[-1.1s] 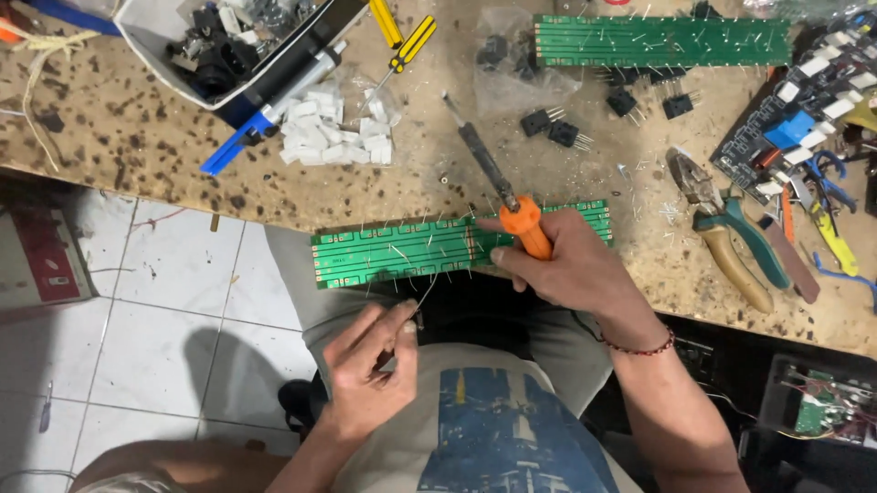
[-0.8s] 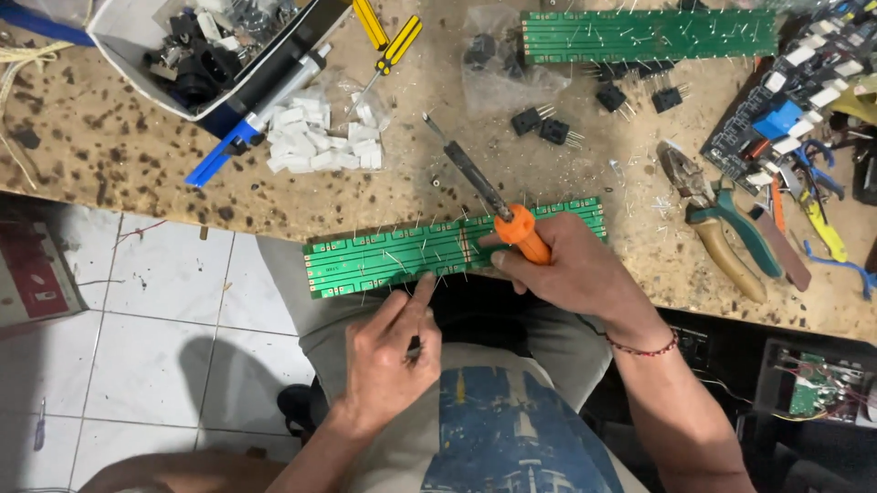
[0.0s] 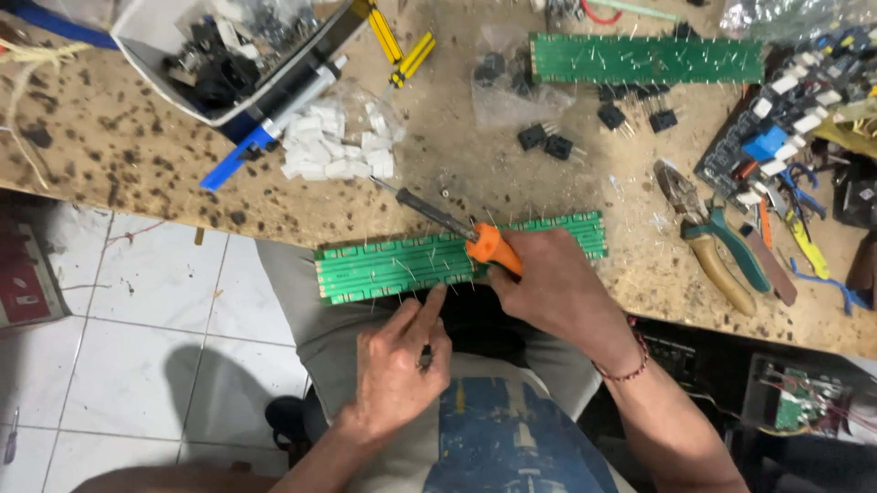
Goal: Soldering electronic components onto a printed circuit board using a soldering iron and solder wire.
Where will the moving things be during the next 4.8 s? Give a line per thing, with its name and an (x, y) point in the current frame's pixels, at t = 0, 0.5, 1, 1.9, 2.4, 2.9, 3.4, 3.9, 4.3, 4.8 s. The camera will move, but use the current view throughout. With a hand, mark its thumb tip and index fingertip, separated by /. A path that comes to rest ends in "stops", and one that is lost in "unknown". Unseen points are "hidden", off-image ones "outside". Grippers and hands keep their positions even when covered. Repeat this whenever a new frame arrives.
orange-handled soldering iron: (471, 236) (482, 244) (478, 239) (465, 240) (479, 237) (458, 245) (487, 250) (539, 291) (543, 292) (572, 311)
solder wire: (437, 315) (436, 316) (436, 315) (433, 317) (432, 317) (432, 318) (434, 328) (488, 367) (468, 365) (414, 345)
left hand: (432, 324)/(444, 284) (427, 328)/(442, 283) (428, 326)/(444, 284) (426, 324)/(443, 282) (425, 326)/(443, 283) (424, 327)/(444, 284) (433, 325)/(450, 290) (483, 371)/(500, 365) (446, 384)/(458, 391) (401, 360)/(414, 348)
right hand: (494, 270)/(514, 281) (498, 280)/(529, 299) (500, 271)/(525, 282) (512, 261)/(523, 275) (512, 260)/(537, 279) (493, 278)/(517, 290) (514, 280)/(534, 294) (512, 330)/(517, 343) (518, 328)/(543, 348) (603, 337)/(599, 303)

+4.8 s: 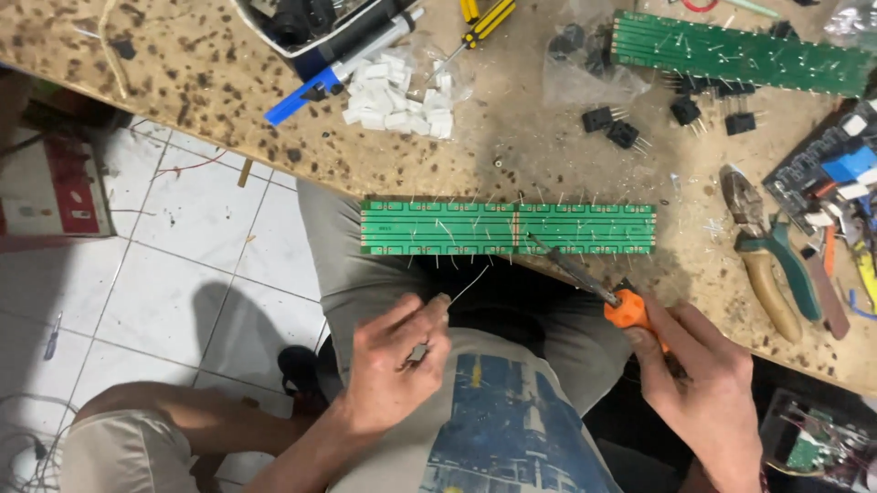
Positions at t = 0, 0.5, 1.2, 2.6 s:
orange-handled soldering iron: (612, 300) (620, 302) (631, 302) (621, 301)
solder wire: (451, 303) (485, 287) (505, 279) (502, 276)
left hand: (436, 316)/(451, 306) (466, 303)/(489, 286) (480, 297)/(503, 298) (483, 292)/(504, 279)
right hand: (641, 331)/(643, 296) (650, 330)/(650, 305) (659, 330)/(658, 302) (659, 328)/(655, 299)

